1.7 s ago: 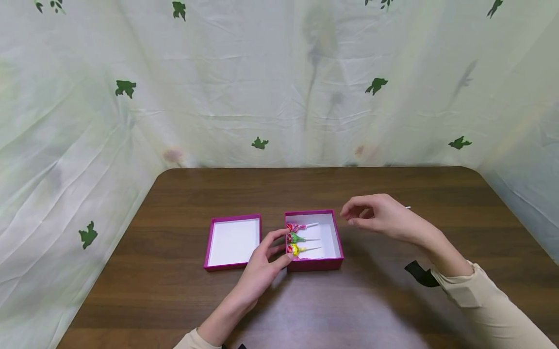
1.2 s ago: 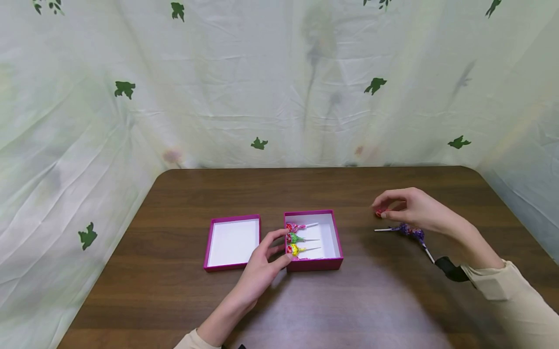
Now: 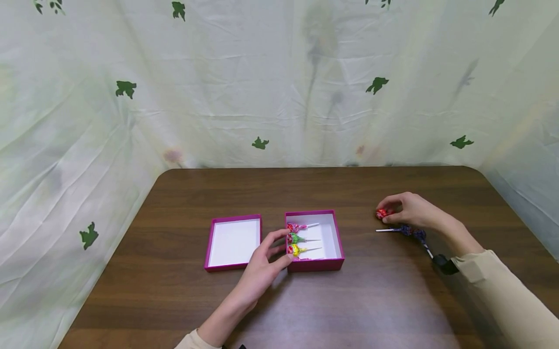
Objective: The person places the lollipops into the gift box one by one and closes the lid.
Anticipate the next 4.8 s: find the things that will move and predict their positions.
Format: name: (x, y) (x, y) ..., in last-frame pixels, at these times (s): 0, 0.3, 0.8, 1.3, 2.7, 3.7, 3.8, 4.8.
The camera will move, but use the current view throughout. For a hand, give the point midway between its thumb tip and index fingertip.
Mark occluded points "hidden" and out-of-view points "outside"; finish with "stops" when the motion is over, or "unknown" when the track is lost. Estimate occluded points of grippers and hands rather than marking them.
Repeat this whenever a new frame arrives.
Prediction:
red lollipop: (383, 213) (379, 211) (367, 211) (358, 209) (303, 228) stops
right hand: (371, 216) (369, 215) (357, 215) (347, 213) (295, 232) stops

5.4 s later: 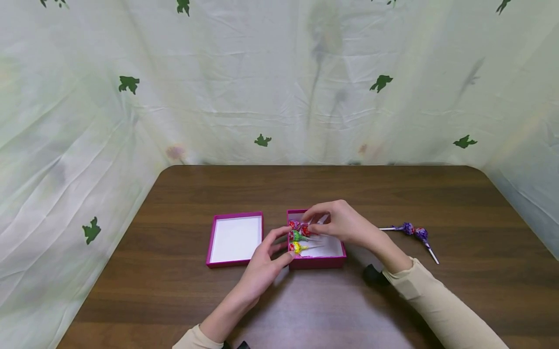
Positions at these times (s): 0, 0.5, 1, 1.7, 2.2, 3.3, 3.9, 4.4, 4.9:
purple lollipop: (422, 235) (422, 235) (422, 235) (422, 235) (423, 235) (405, 232) (383, 233) (364, 231) (334, 232)
right hand: (299, 227) (329, 225) (371, 223) (409, 234) (413, 237) (396, 235) (375, 237) (357, 235) (327, 235)

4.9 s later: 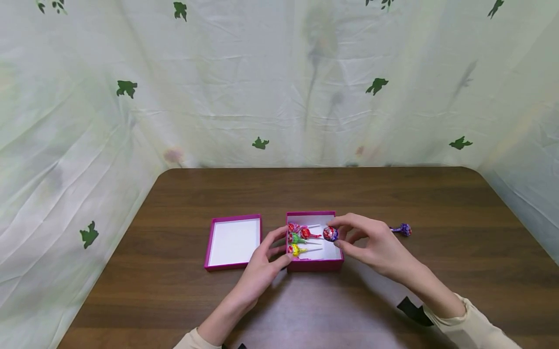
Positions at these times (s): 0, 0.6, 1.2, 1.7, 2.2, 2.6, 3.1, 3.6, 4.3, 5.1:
purple lollipop: (331, 234) (315, 231) (310, 239) (308, 244) stops
right hand: (325, 237) (307, 232) (304, 240) (303, 243) (301, 240) (308, 228) (345, 225) (377, 229) (394, 224) (388, 222)

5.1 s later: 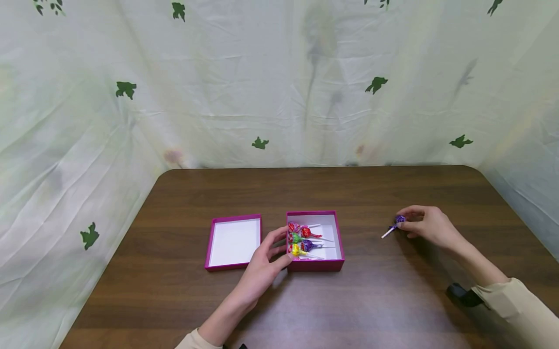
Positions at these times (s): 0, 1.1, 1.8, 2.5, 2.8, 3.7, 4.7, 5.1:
purple lollipop: (398, 222) (400, 228) (392, 222) (375, 210) (362, 209) (314, 237) (307, 251) (307, 254)
right hand: (389, 221) (390, 227) (383, 225) (368, 214) (354, 213) (308, 240) (303, 251) (304, 254)

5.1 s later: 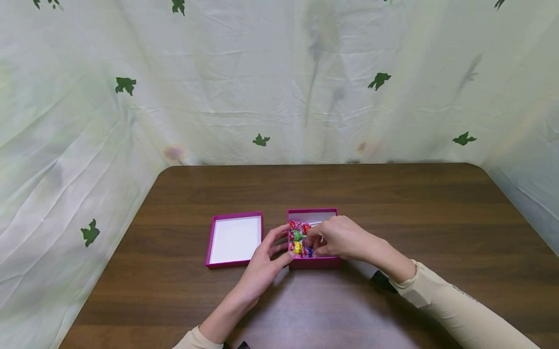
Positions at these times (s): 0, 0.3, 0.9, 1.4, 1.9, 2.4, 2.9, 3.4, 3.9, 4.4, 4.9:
magenta gift box lid: (235, 239) (235, 239) (235, 239) (235, 239) (235, 239) (235, 239) (235, 239) (236, 239) (231, 245) (223, 248) (218, 242)
right hand: (305, 251) (306, 252) (305, 251) (303, 241) (295, 235) (253, 237) (246, 237) (247, 244) (243, 250) (238, 253) (241, 245)

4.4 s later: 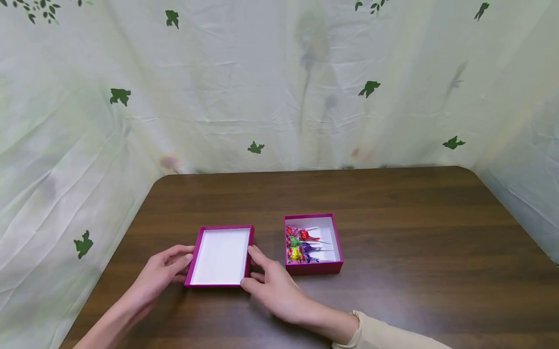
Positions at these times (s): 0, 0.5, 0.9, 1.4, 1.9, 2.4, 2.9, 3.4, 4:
magenta gift box lid: (220, 256) (214, 251) (232, 242) (264, 234) (297, 221) (313, 212) (312, 223) (311, 228) (312, 234)
left hand: (189, 252) (182, 249) (194, 242) (225, 231) (258, 225) (271, 220) (275, 221) (277, 227) (279, 232)
right hand: (235, 261) (237, 252) (259, 239) (290, 226) (322, 208) (337, 211) (334, 216) (329, 220) (328, 226)

